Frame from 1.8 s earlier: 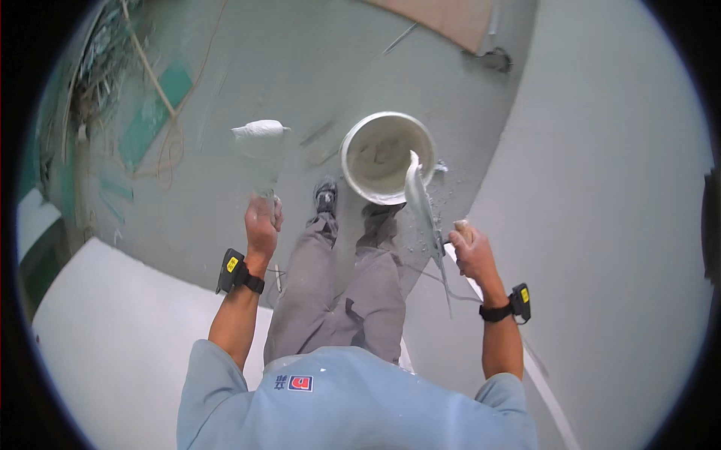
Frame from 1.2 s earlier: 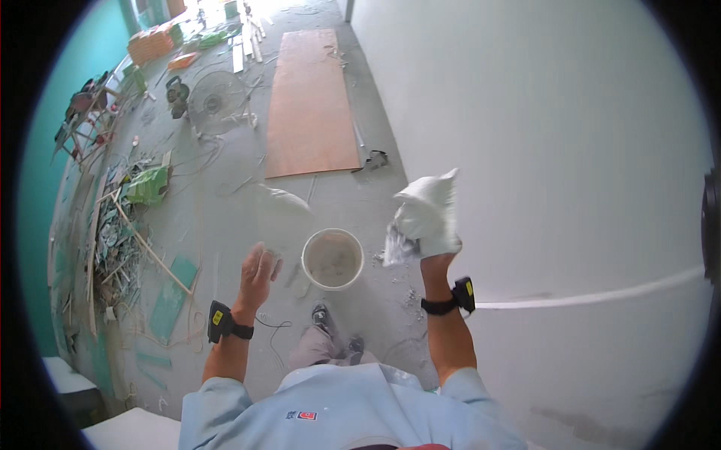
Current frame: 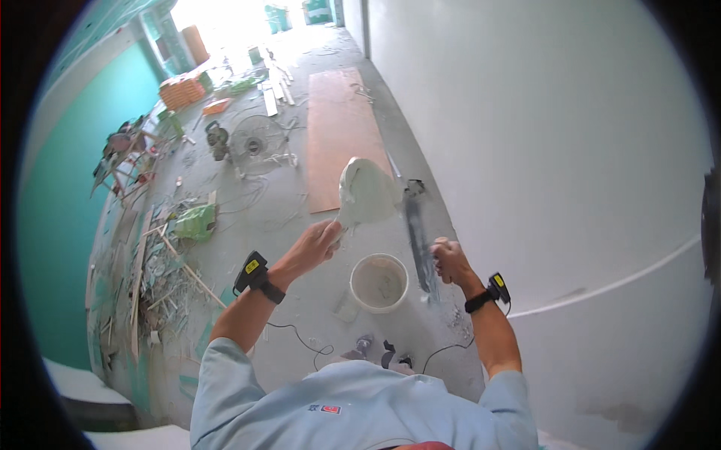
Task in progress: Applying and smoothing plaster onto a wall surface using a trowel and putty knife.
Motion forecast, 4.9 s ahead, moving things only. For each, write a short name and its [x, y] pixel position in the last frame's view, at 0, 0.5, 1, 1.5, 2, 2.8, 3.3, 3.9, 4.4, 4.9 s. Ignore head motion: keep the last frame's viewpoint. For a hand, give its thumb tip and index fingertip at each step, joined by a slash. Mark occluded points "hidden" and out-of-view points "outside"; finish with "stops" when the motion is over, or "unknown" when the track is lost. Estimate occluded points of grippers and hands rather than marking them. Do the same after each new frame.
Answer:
rectangular steel plastering trowel with wooden handle: [419, 245] [358, 232] [395, 232] [437, 228] [588, 399] [597, 390] hidden hidden hidden hidden
putty knife: [363, 198] [330, 218] [353, 196] [375, 198] [482, 258] [399, 285] [467, 300] [481, 312] [478, 306] [477, 301]
left hand: [338, 224]/[343, 244] [330, 235]/[325, 209] [325, 223]/[326, 199] [387, 204]/[405, 215] [462, 259]/[451, 270] [383, 288]/[368, 301] [452, 299]/[439, 307] [474, 318]/[460, 324] [479, 329]/[465, 333] [466, 298]/[450, 303]
right hand: [429, 253]/[429, 259] [370, 222]/[350, 214] [409, 230]/[388, 219] [473, 226]/[456, 207] [582, 417]/[600, 382] [589, 392]/[592, 393] unknown

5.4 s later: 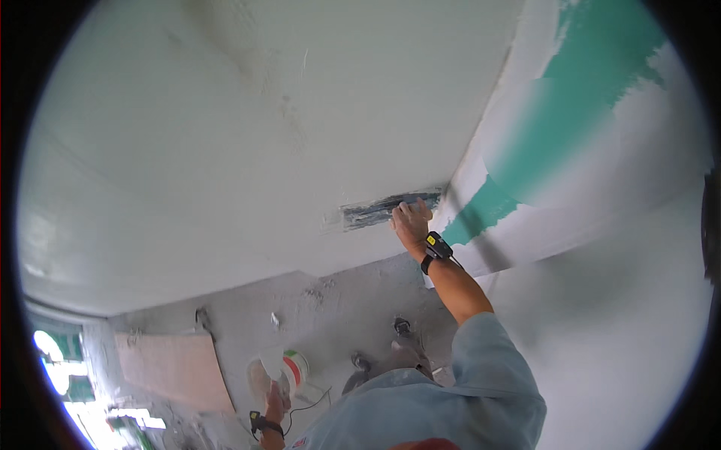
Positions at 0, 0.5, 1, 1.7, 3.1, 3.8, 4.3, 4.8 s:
rectangular steel plastering trowel with wooden handle: [390, 209] [385, 257] [421, 225] [276, 276] hidden hidden hidden hidden
putty knife: [272, 367] [279, 335] [299, 321] [183, 317] [204, 312] [210, 304] [214, 299] [229, 286]
left hand: [272, 382]/[283, 390] [282, 364]/[296, 368] [285, 355]/[307, 357] [195, 355]/[215, 350] [226, 339]/[219, 332] [232, 321]/[224, 315] [235, 320]/[230, 315] [275, 304]/[266, 296]
right hand: [393, 218]/[397, 217] [400, 253]/[400, 251] [445, 213]/[393, 166] [299, 279]/[298, 284] unknown

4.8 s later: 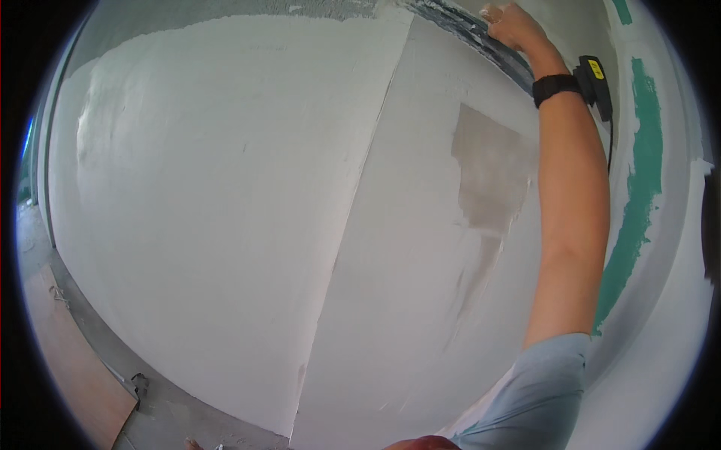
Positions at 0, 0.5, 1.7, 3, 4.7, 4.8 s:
rectangular steel plastering trowel with wooden handle: [471, 36] [367, 127] [383, 415] [411, 374] [520, 226] [502, 266]
putty knife: [153, 395] [170, 400] [258, 435] [192, 379] [143, 368] [140, 372]
left hand: [181, 437]/[179, 428] [172, 422]/[177, 424] [231, 446]/outside [178, 399]/[189, 414] [157, 401]/[169, 414] [153, 405]/[164, 421]
right hand: [492, 25]/[494, 14] [390, 114]/[392, 105] [371, 405]/[361, 391] [446, 383]/[449, 374] [550, 226]/[552, 218] [529, 275]/[531, 266]

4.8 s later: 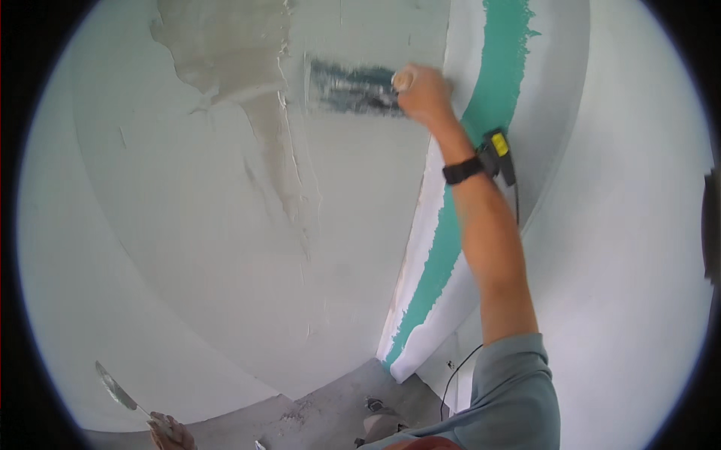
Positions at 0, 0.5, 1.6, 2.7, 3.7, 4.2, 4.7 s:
rectangular steel plastering trowel with wooden handle: [372, 90] [366, 237] [429, 27] outside [378, 167] [358, 285] [363, 210]
putty knife: [121, 394] [125, 401] [180, 406] [183, 396] [178, 407] [182, 357] [267, 310]
left hand: [148, 418]/[165, 427] [156, 434]/[173, 433] [195, 436]/[214, 439] [209, 419]/[228, 426] [193, 433]/[210, 437] [198, 398]/[225, 409] [263, 348]/[276, 357]
right hand: [408, 89]/[407, 79] [377, 236]/[381, 235] [446, 31]/[446, 33] unknown

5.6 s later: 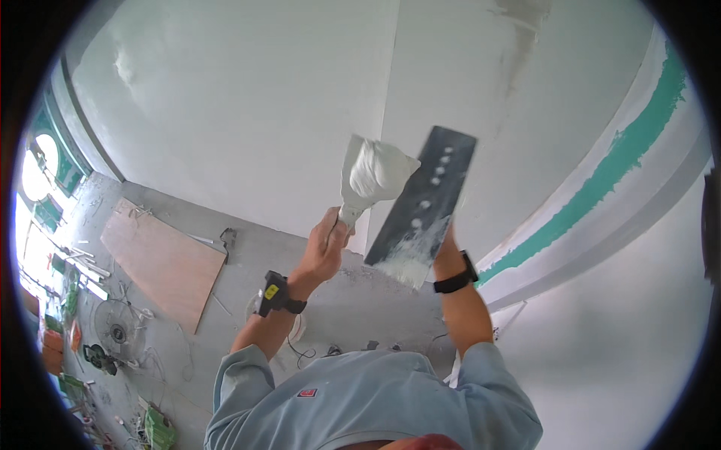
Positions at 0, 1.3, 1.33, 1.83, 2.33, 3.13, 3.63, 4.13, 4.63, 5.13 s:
rectangular steel plastering trowel with wooden handle: [422, 207] [591, 44] [589, 19] [581, 9] [479, 168] [427, 248] [454, 217] [515, 50] hidden hidden
putty knife: [370, 180] [298, 286] [298, 293] [286, 286] [276, 279] [245, 339] [251, 355] [283, 320] [283, 300] hidden
left hand: [342, 222]/[353, 224] [300, 306]/[298, 308] [303, 310]/[300, 311] [314, 325]/[312, 327] [270, 297]/[268, 296] [244, 362]/[244, 364] [247, 381]/[248, 380] [277, 331]/[284, 331] [306, 261]/[308, 262] [325, 227]/[327, 229]
right hand: [441, 195]/[419, 189] [607, 46]/[594, 35] [602, 30]/[592, 22] outside [484, 177]/[488, 176] [436, 256]/[437, 256] [450, 223]/[453, 221] [522, 63]/[524, 63] unknown

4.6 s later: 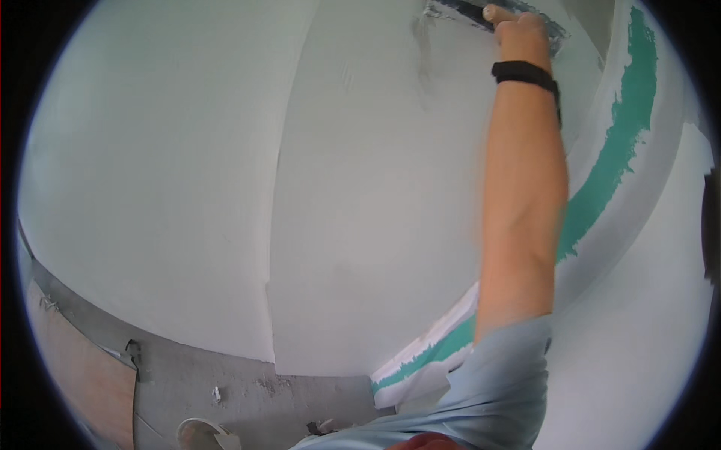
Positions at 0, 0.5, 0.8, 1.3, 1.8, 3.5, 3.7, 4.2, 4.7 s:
rectangular steel plastering trowel with wooden handle: [493, 18] [555, 85] [533, 93] [424, 31] [593, 72] [475, 313] [541, 330] [513, 339] [586, 217]
putty knife: [229, 442] hidden hidden hidden hidden [290, 413] [397, 407] [430, 401] [251, 375]
left hand: [237, 405]/[238, 403] [247, 374]/[249, 374] [248, 371]/[251, 372] [257, 384]/[261, 386] [309, 370]/[311, 373] outside/[295, 448] [368, 446]/outside [399, 439]/[400, 441] [246, 420]/[262, 430]
right hand: [526, 15]/[515, 11] [574, 82]/[571, 82] [547, 91]/[546, 94] [439, 33]/[440, 42] [601, 70]/[603, 65] [474, 321]/[465, 306] [561, 320]/[550, 300] [512, 353]/[508, 353] [604, 237]/[606, 239]

